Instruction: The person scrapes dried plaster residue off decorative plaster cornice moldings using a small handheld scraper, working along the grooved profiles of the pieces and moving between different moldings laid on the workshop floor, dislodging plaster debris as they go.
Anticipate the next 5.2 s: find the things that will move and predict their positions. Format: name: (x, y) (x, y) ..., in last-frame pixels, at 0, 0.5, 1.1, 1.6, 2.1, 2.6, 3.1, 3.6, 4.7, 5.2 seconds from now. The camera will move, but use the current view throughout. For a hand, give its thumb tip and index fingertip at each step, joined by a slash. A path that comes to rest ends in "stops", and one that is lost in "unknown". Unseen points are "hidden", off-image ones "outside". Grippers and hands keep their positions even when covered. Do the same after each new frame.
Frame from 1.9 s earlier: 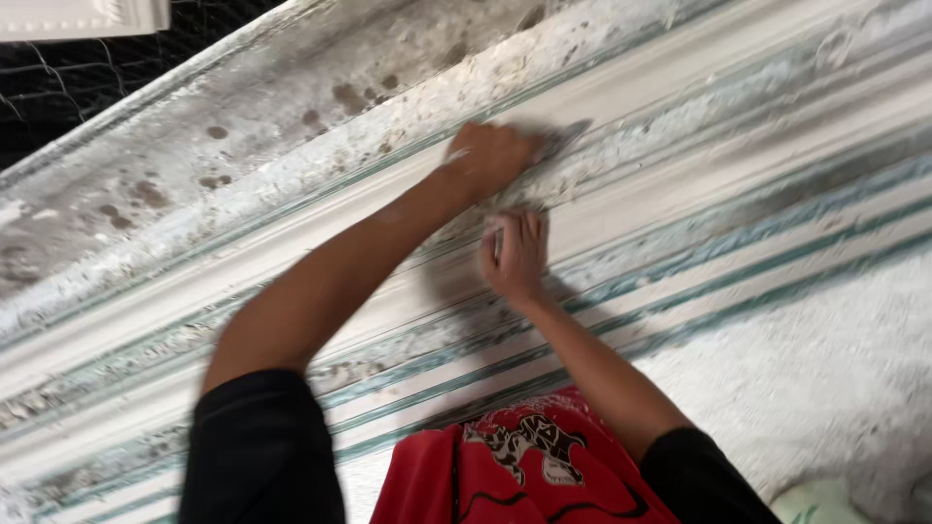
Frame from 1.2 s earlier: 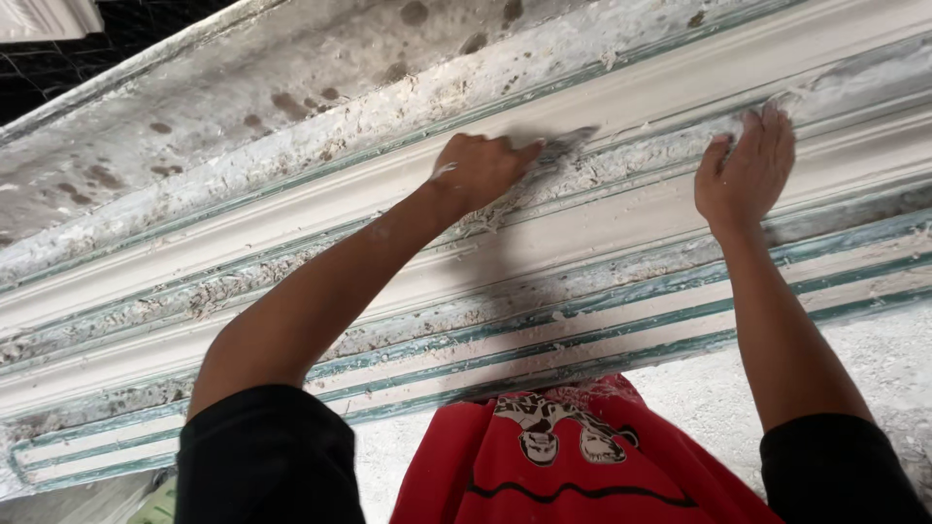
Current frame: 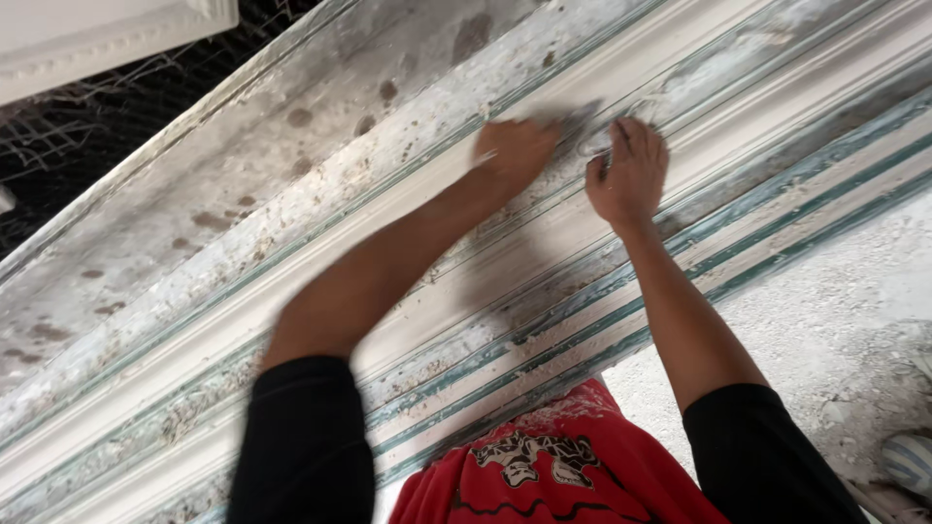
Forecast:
small metal scraper with purple handle: (569, 125) (504, 162) (586, 119) (666, 88) (585, 233) (456, 457) (437, 458) (389, 518) outside (87, 518)
left hand: (531, 152)/(545, 137) (490, 179)/(486, 159) (561, 146)/(563, 120) (641, 126)/(648, 88) (597, 266)/(567, 250) (471, 442)/(457, 442) (449, 482)/(445, 456) (399, 519)/(397, 515) outside outside
right hand: (598, 152)/(614, 118) (591, 155)/(605, 132) (700, 120)/(704, 95) (738, 75)/(742, 52) (731, 72)/(731, 51) (566, 304)/(556, 303) (496, 390)/(488, 387) (377, 461)/(376, 450) outside outside/(92, 505)

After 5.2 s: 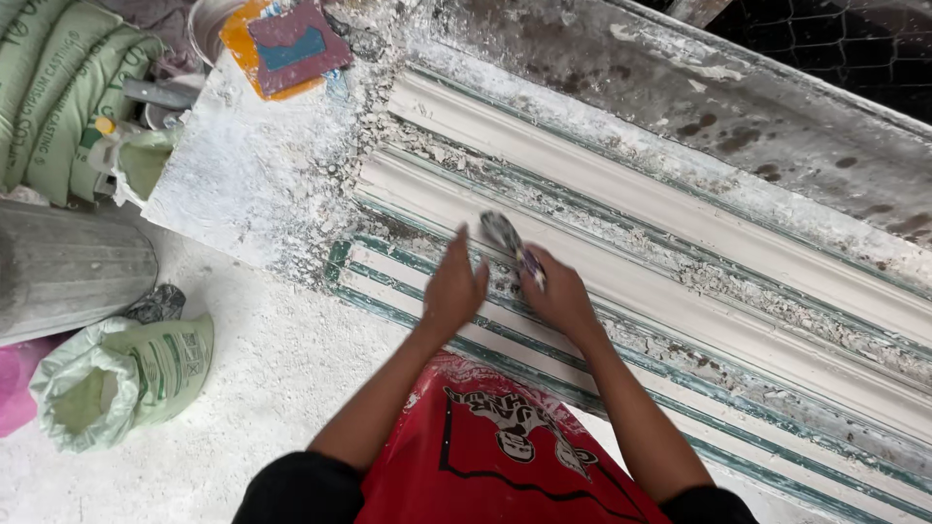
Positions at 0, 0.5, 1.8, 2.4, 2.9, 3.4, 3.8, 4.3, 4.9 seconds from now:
small metal scraper with purple handle: (514, 247) (534, 237) (485, 217) (487, 210) (484, 208) (427, 171) (433, 175) (491, 206) (526, 239)
left hand: (486, 260)/(466, 229) (505, 229)/(505, 225) (458, 233)/(451, 223) (416, 226)/(397, 190) (414, 222)/(397, 187) (414, 202)/(420, 194) (414, 178)/(433, 169) (472, 210)/(497, 210) (486, 228)/(494, 227)
right hand: (520, 273)/(524, 243) (532, 250)/(531, 234) (476, 228)/(478, 215) (494, 219)/(494, 223) (478, 210)/(488, 218) (440, 246)/(441, 226) (642, 352)/(659, 348) (633, 351)/(666, 349) (629, 350)/(664, 349)

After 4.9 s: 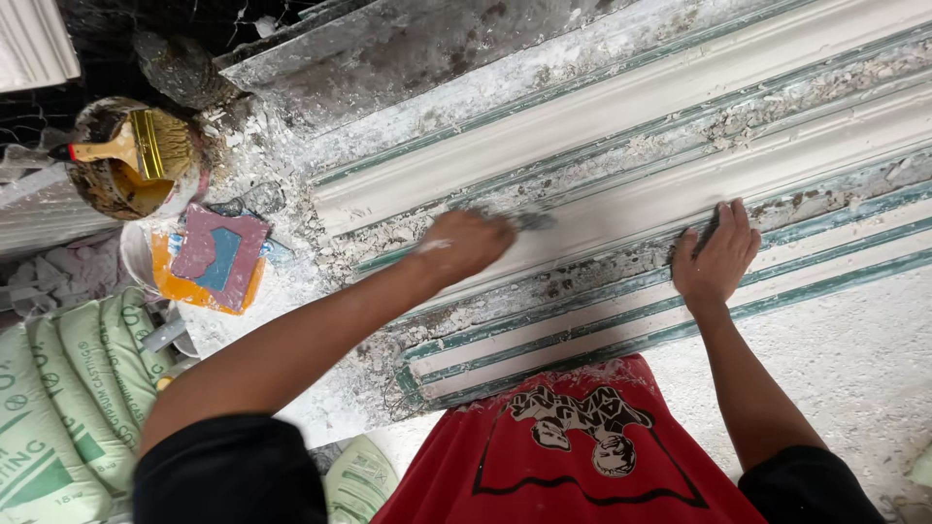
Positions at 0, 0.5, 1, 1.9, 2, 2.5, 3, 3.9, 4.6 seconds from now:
small metal scraper with purple handle: (521, 223) (563, 210) (471, 245) (697, 170) (692, 169) (468, 226) (554, 190) (588, 185) (633, 175)
left hand: (480, 244)/(486, 236) (517, 228)/(539, 215) (435, 259)/(463, 246) (646, 193)/(643, 188) (653, 185)/(657, 178) (452, 251)/(450, 231) (543, 209)/(536, 191) (572, 208)/(577, 187) (597, 196)/(623, 179)
right hand: (693, 230)/(726, 203) (688, 236)/(722, 208) (686, 241)/(719, 213) (683, 242)/(718, 210) (685, 242)/(719, 210) (680, 244)/(717, 212) (684, 235)/(714, 208) (869, 163)/(898, 132) (885, 166)/(907, 137)

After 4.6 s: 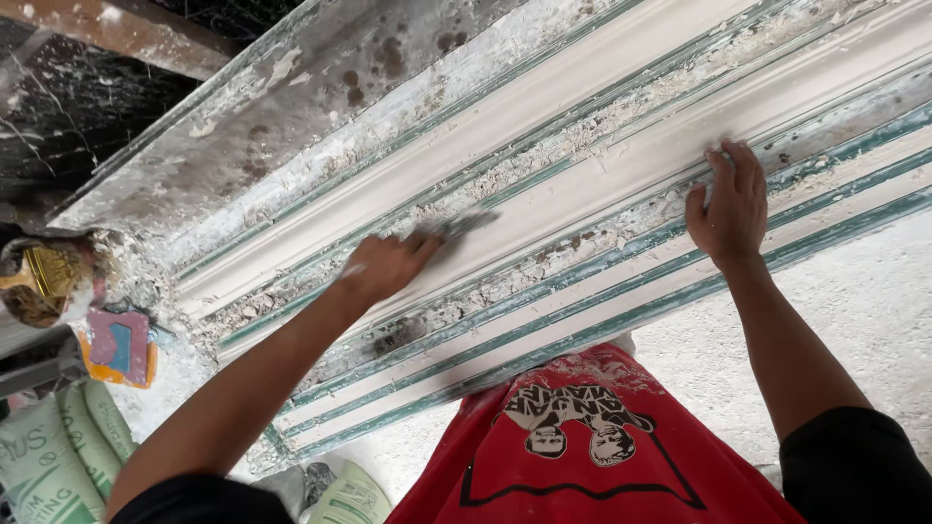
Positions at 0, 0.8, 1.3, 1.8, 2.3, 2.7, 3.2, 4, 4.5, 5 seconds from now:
small metal scraper with purple handle: (454, 230) (496, 193) (686, 97) (496, 192) (721, 75) (550, 185) (638, 130) (686, 93) outside (796, 55)
left hand: (420, 255)/(446, 235) (492, 207)/(491, 191) (662, 121)/(652, 116) (482, 211)/(477, 198) (705, 103)/(707, 81) (527, 209)/(554, 180) (601, 154)/(618, 136) (674, 108)/(660, 99) outside (754, 82)/(774, 63)
right hand: (701, 186)/(711, 157) (701, 187)/(712, 157) (702, 182)/(713, 153) (695, 188)/(704, 161) (710, 196)/(711, 165) (891, 91)/(924, 52) (899, 87)/(930, 43) (899, 88)/(929, 44) (907, 83)/(931, 40) (869, 98)/(905, 57)

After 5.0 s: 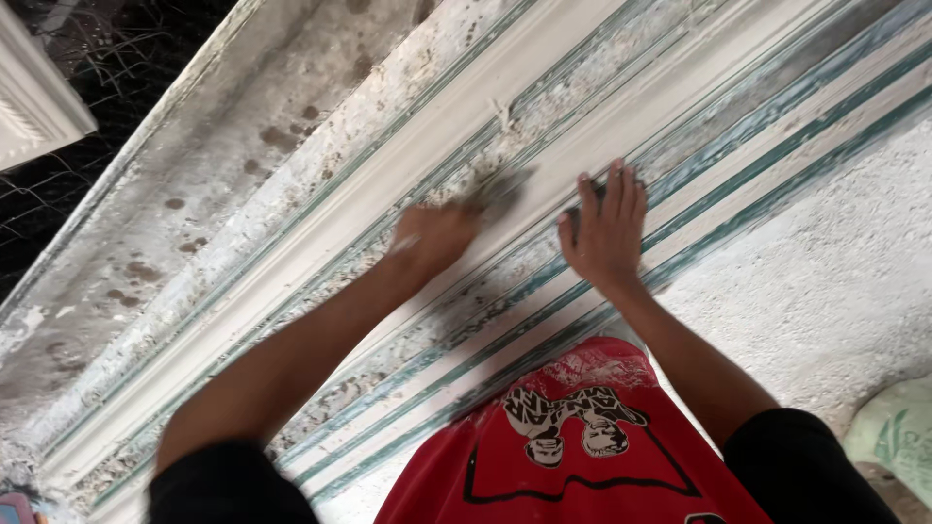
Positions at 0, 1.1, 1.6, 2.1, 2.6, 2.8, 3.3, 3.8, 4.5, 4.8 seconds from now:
small metal scraper with purple handle: (491, 194) (617, 65) (610, 79) (572, 116) outside outside outside (573, 130) (692, 37) outside
left hand: (459, 224)/(478, 200) (597, 101)/(588, 91) (593, 102)/(581, 96) (545, 151)/(572, 113) outside (687, 29)/(695, 5) outside (546, 157)/(584, 118) (656, 70)/(692, 35) outside
right hand: (567, 213)/(585, 175) (788, 45)/outside (780, 56)/outside (778, 51)/outside (746, 76)/(785, 24) (784, 63)/(800, 22) outside outside outside outside

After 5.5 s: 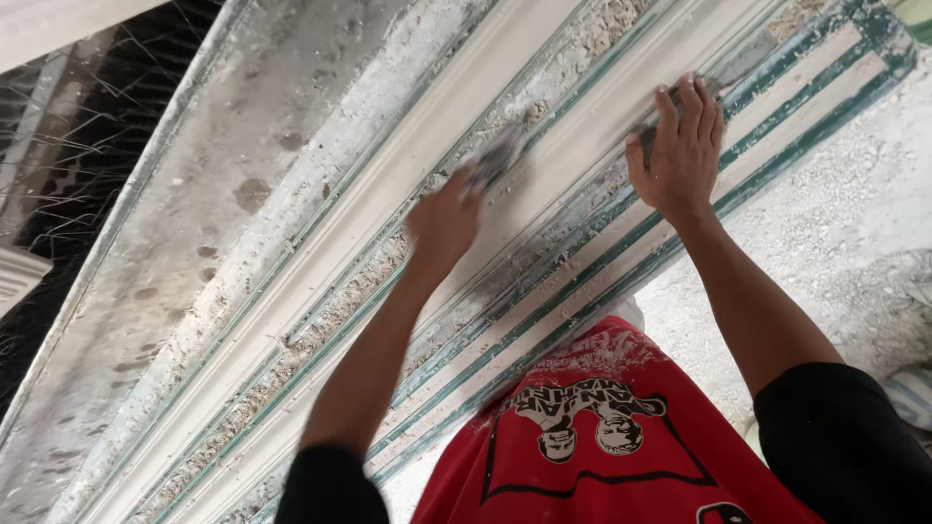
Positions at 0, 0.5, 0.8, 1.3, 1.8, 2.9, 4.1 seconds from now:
small metal scraper with purple handle: (489, 164) (500, 155) outside (539, 132) outside (491, 322) outside
left hand: (484, 184)/(474, 155) (502, 168)/(494, 137) outside (521, 162)/(542, 132) (657, 28)/(675, 2) (520, 338)/(495, 330) outside
right hand: (637, 132)/(662, 90) (626, 142)/(648, 100) (607, 153)/(633, 106) (760, 2)/outside (763, 8)/outside (683, 53)/(680, 36) outside

